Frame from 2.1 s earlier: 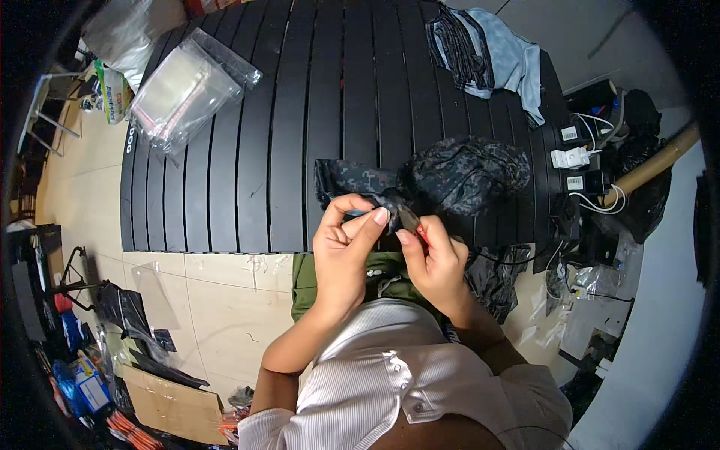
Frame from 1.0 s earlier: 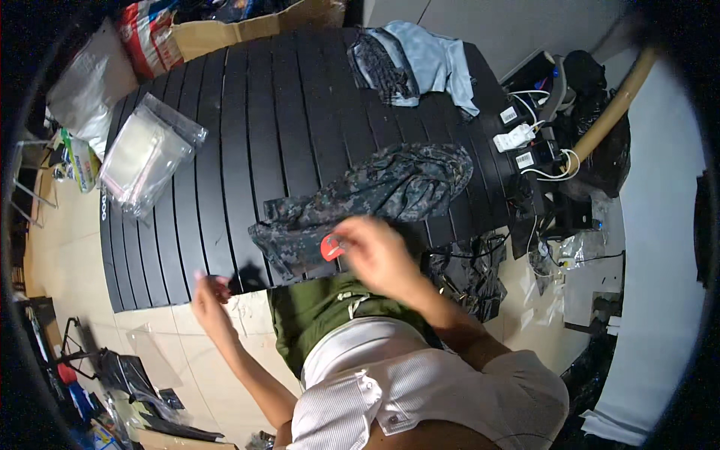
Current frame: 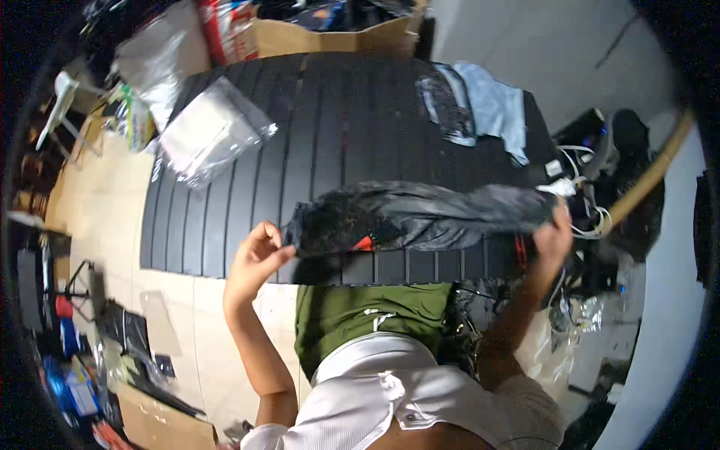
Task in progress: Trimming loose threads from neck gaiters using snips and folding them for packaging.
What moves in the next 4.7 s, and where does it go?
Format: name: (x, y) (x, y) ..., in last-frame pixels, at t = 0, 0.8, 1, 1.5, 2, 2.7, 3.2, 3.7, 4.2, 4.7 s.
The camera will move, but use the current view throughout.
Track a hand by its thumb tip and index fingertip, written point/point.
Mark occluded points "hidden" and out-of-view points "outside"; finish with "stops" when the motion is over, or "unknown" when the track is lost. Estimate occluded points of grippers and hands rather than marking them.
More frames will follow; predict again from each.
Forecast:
camouflage neck gaiter with orange logo: (411, 217) (393, 119) (350, 238) (373, 226) (382, 213) (371, 218) (376, 214) (374, 223) (382, 218) (389, 215)
left hand: (294, 253)/(277, 247) (252, 137)/(254, 138) (221, 238)/(221, 240) (230, 185)/(237, 187) (277, 155)/(266, 169) (282, 221)/(266, 198) (250, 215)/(227, 208) (263, 258)/(236, 226) (246, 251)/(239, 256) (240, 255)/(240, 260)
right hand: (554, 214)/(550, 195) (529, 158)/(524, 161) (468, 251)/(460, 250) (499, 177)/(492, 169) (488, 168)/(486, 175) (476, 185)/(481, 172) (477, 186)/(482, 173) (485, 183)/(494, 174) (475, 261)/(487, 266) (504, 247)/(508, 224)

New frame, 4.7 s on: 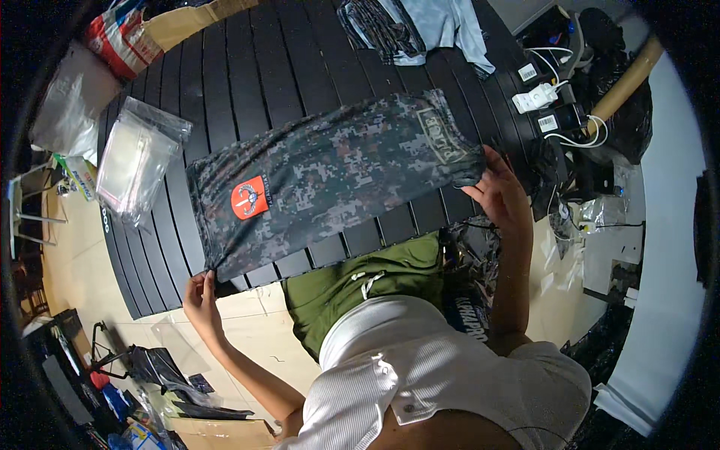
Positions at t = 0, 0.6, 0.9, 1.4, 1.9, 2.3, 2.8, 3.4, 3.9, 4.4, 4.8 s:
camouflage neck gaiter with orange logo: (338, 178) (330, 183) (330, 188) (334, 184) (330, 179) (310, 137) (278, 144) (296, 151) (280, 147) (275, 136) (312, 156)
left hand: (206, 273)/(209, 278) (208, 277)/(211, 280) (202, 248)/(205, 245) (203, 193)/(195, 197) (170, 199)/(174, 197) (103, 232)/(103, 233) (75, 257)/(58, 244) (98, 229)/(95, 216) (86, 230)/(85, 216) (77, 193)/(84, 196) (189, 269)/(184, 263)
right hand: (485, 176)/(485, 148) (490, 173)/(482, 151) (499, 121)/(490, 117) (446, 107)/(453, 107) (477, 91)/(474, 78) (519, 79)/(518, 64) (542, 69)/(546, 52) (526, 95)/(521, 72) (514, 98)/(510, 79) (510, 52)/(502, 42) (505, 154)/(496, 150)

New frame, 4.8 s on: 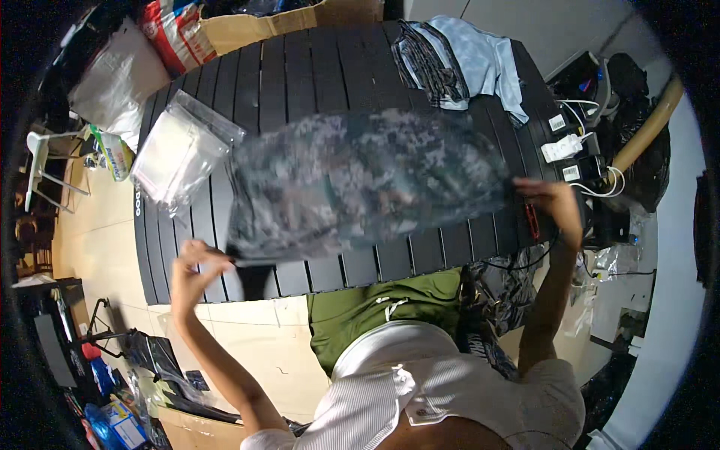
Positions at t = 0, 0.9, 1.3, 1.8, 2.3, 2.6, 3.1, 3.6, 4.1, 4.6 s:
camouflage neck gaiter with orange logo: (366, 183) (388, 201) (385, 199) (384, 200) (380, 199) (374, 202) (371, 202) (370, 214) (374, 214) (379, 218)
left hand: (226, 266)/(221, 259) (270, 179)/(262, 162) (269, 180)/(261, 164) (268, 180)/(259, 163) (257, 186)/(243, 170) (269, 206)/(255, 184) (267, 267)/(261, 242) (274, 298)/(277, 283) (271, 292)/(261, 292) (253, 289)/(247, 289)
right hand: (532, 202)/(525, 198) (479, 127)/(481, 124) (484, 118)/(492, 127) (481, 118)/(482, 111) (473, 154)/(482, 130) (466, 185)/(471, 149) (502, 217)/(509, 210) (497, 248)/(498, 224) (505, 233)/(513, 237) (524, 225)/(533, 224)

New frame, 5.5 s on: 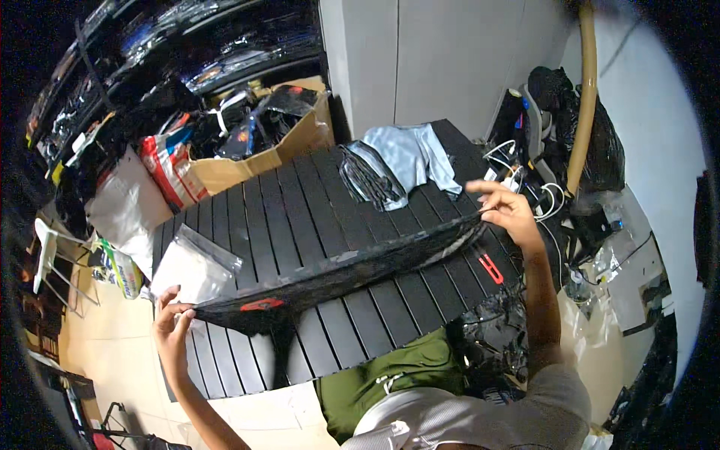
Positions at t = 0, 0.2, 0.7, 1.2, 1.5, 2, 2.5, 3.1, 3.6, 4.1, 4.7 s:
camouflage neck gaiter with orange logo: (343, 276) (329, 260) (314, 239) (353, 299) (352, 292) (355, 284) (353, 286) (356, 287) (350, 287) stops
left hand: (190, 314)/(188, 313) (169, 289)/(168, 291) (175, 279)/(179, 285) (243, 353)/(236, 346) (240, 303)/(232, 296) (243, 286)/(240, 282) (274, 302)/(258, 285) (316, 295)/(310, 280) (252, 298)/(246, 294) (245, 290)/(242, 284) (276, 302)/(267, 283)
right hand: (482, 219)/(485, 214) (471, 202)/(473, 197) (474, 190)/(470, 185) (474, 260)/(475, 249) (453, 235)/(458, 226) (446, 228)/(451, 221) (427, 246)/(430, 225) (443, 247)/(457, 247) (436, 228)/(438, 224) (433, 219)/(433, 215) (423, 246)/(420, 224)

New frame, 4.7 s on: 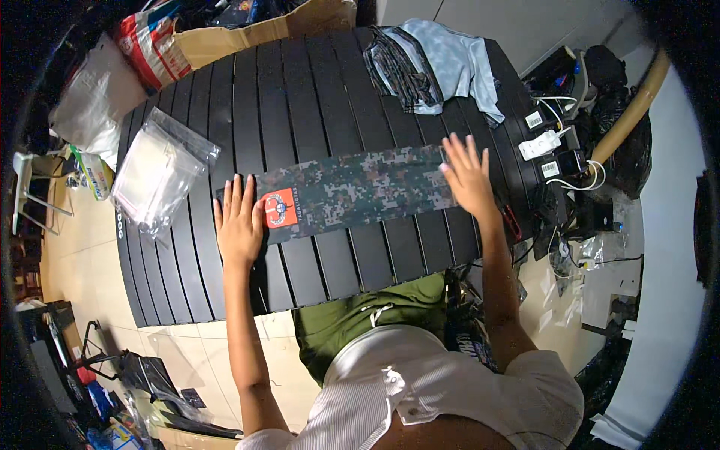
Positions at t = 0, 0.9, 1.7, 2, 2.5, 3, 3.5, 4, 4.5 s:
camouflage neck gaiter with orange logo: (349, 191) (313, 199) (347, 180) (342, 195) (343, 195) (291, 219) (290, 207) (299, 200) (288, 210)
left hand: (257, 203)/(248, 179) (398, 159)/(407, 167) (210, 218)/(224, 209) (227, 232)/(237, 226) (283, 203)/(303, 186) (261, 223)/(271, 218) (244, 183)/(264, 182) (243, 188)/(260, 181) (237, 216)/(254, 208)
right hand: (443, 166)/(446, 140) (396, 244)/(397, 234) (460, 137)/(443, 128) (458, 150)/(441, 143) (435, 153)/(431, 156) (399, 220)/(401, 180) (312, 293)/(295, 272) (307, 340)/(277, 318) (314, 335)/(288, 315)

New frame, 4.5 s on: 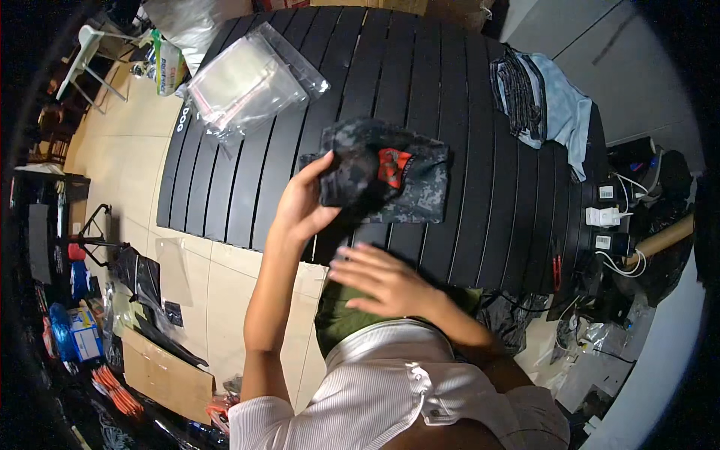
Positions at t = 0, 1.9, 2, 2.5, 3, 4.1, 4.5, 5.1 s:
camouflage neck gaiter with orange logo: (382, 172) (377, 187) (379, 185) (385, 187) (382, 191) (385, 212) (382, 207) (393, 204)
left hand: (327, 155)/(348, 156) (306, 185)/(301, 161) (331, 187)/(328, 160) (364, 201)/(351, 156) (364, 218)/(358, 212) (373, 286)/(363, 284) (418, 267)/(419, 245) (395, 222)/(385, 189)
right hand: (352, 304)/(336, 273) (456, 222)/(451, 204) (441, 208)/(442, 180) (434, 217)/(464, 157) (468, 230)/(468, 218) (443, 266)/(448, 268) (421, 174)/(426, 170) (414, 147)/(422, 133)

